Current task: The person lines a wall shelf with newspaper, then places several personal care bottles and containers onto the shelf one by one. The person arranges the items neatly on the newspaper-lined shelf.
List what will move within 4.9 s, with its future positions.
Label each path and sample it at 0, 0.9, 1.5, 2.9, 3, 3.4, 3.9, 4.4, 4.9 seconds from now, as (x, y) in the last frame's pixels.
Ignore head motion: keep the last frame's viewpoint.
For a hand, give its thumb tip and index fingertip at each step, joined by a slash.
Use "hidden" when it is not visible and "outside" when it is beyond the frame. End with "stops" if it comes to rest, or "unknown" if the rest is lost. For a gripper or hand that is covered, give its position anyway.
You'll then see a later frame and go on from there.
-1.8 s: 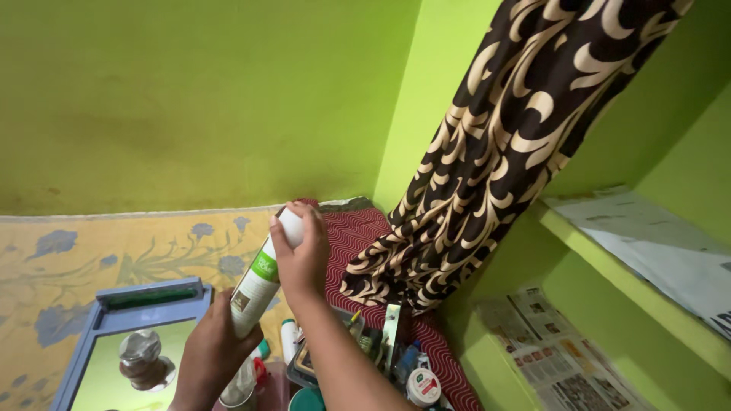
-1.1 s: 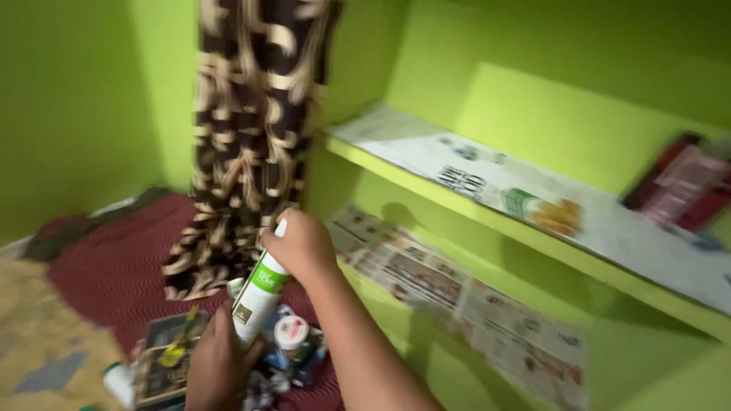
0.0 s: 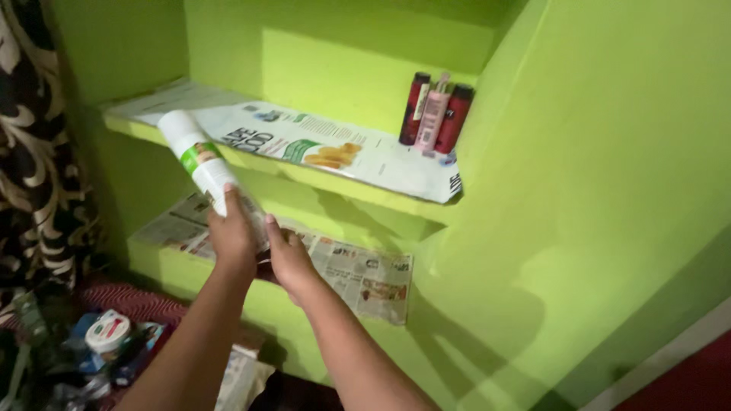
tall white spray can with green label: (209, 175) (381, 92) (406, 90) (416, 83) (418, 79) (420, 76) (418, 76) (413, 78) (407, 92)
left hand: (229, 187)/(235, 199) (387, 143)/(370, 119) (411, 138)/(401, 114) (415, 130)/(406, 107) (418, 128)/(407, 105) (424, 124)/(411, 108) (421, 128)/(408, 114) (414, 131)/(399, 117) (402, 133)/(385, 119)
right hand: (269, 215)/(257, 235) (388, 147)/(390, 143) (401, 149)/(411, 136) (413, 137)/(418, 135) (414, 133)/(422, 131) (421, 130)/(424, 128) (420, 132)/(427, 123) (412, 130)/(416, 122) (399, 139)/(409, 128)

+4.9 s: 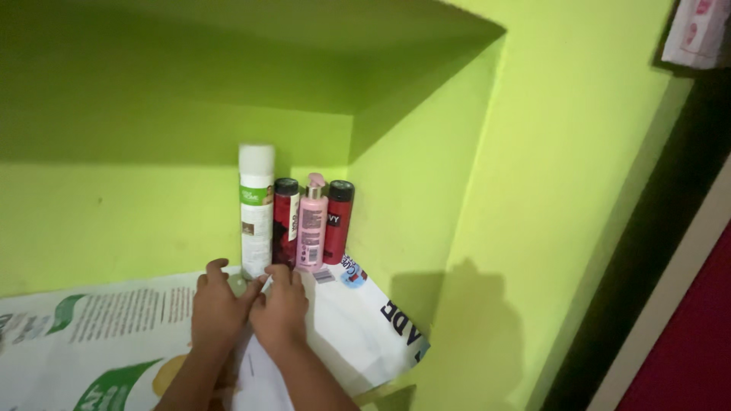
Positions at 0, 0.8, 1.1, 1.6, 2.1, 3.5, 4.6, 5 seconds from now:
left hand: (261, 279)/(221, 262) (241, 355)/(201, 355) outside outside unknown
right hand: (261, 292)/(271, 269) (241, 376)/(247, 353) outside outside unknown

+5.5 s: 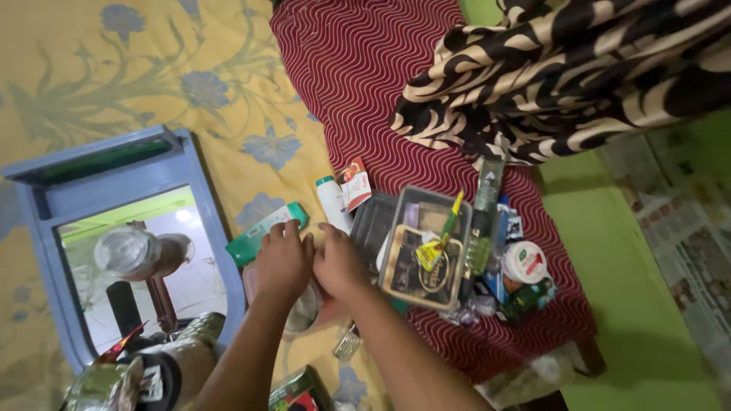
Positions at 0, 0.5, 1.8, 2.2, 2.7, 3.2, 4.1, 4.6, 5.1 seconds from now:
white powder bottle with teal cap: (333, 205) (336, 194) (285, 170) (304, 192) (366, 297) (545, 363) outside outside outside
left hand: (312, 238)/(297, 224) (326, 216)/(314, 203) (288, 164)/(243, 135) (308, 206)/(264, 163) (382, 225)/(339, 201) (681, 309)/(641, 274) outside outside outside
right hand: (320, 249)/(323, 225) (331, 206)/(340, 197) (312, 172)/(313, 186) (321, 201)/(326, 215) (414, 290)/(350, 273) (588, 350)/(513, 320) outside outside outside

